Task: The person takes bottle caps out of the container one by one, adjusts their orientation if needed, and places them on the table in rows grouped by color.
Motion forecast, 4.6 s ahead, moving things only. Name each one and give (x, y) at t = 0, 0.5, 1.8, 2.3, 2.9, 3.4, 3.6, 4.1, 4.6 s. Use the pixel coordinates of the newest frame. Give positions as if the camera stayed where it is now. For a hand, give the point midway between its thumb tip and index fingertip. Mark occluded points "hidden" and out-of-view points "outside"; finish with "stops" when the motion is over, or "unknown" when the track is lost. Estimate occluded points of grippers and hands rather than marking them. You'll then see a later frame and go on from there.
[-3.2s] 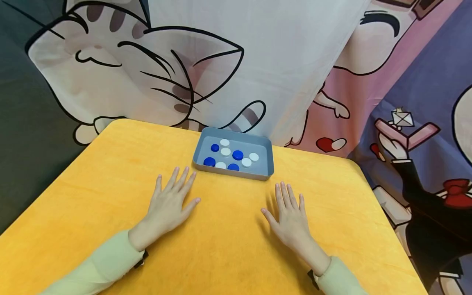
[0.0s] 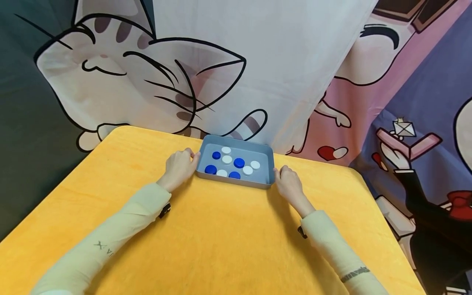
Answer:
gray-blue plastic tray: (236, 161) (236, 161) (236, 162) (237, 165) (236, 170) (236, 173) (237, 174) stops
left hand: (194, 157) (195, 161) (196, 160) (196, 164) (194, 168) (193, 172) (193, 172) stops
right hand: (278, 174) (277, 175) (276, 181) (276, 185) (276, 189) (277, 193) (278, 195) stops

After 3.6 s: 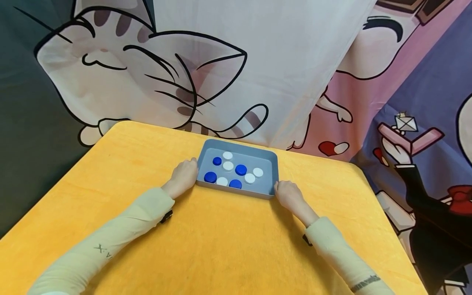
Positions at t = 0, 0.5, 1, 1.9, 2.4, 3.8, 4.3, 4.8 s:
right hand: (278, 190) (279, 192) (279, 193) (280, 195) (280, 194) (279, 190) (281, 181) (276, 170)

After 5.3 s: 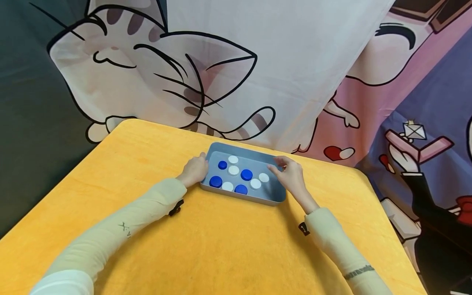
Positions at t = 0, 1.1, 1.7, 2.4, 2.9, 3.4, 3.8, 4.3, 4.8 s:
right hand: (270, 163) (247, 152) (239, 147) (234, 149) (232, 155) stops

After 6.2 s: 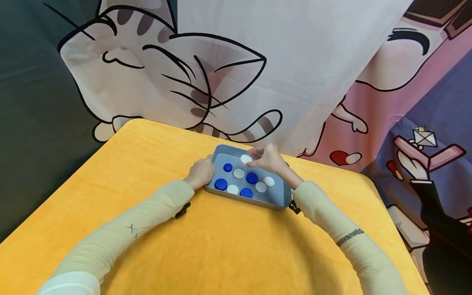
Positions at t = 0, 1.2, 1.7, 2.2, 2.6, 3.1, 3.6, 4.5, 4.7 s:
white bottle cap: (246, 159) (236, 184) (226, 193) (217, 198) (214, 201) (210, 204) (211, 208) stops
right hand: (245, 161) (235, 186) (224, 196) (214, 202) (211, 204) (207, 207) (208, 210) stops

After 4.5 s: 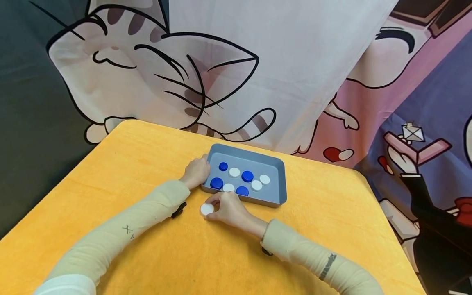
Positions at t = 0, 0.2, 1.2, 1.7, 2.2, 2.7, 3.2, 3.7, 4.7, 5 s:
right hand: (204, 213) (203, 214) (205, 208) (210, 197) (221, 178) (234, 165) (244, 161) (247, 169) (246, 176) (245, 176)

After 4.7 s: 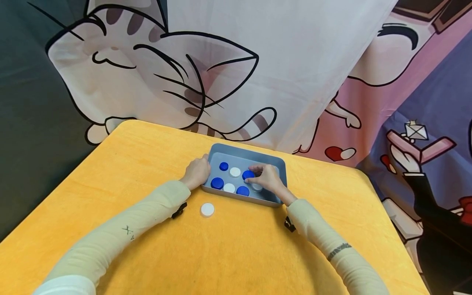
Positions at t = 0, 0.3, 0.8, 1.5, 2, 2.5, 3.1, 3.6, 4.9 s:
blue bottle cap: (249, 175) (248, 176) (249, 176) (250, 176) (251, 175) (251, 174) (252, 171) (248, 175) (225, 199)
right hand: (246, 176) (246, 176) (246, 176) (247, 175) (248, 175) (248, 174) (249, 171) (245, 176) (220, 201)

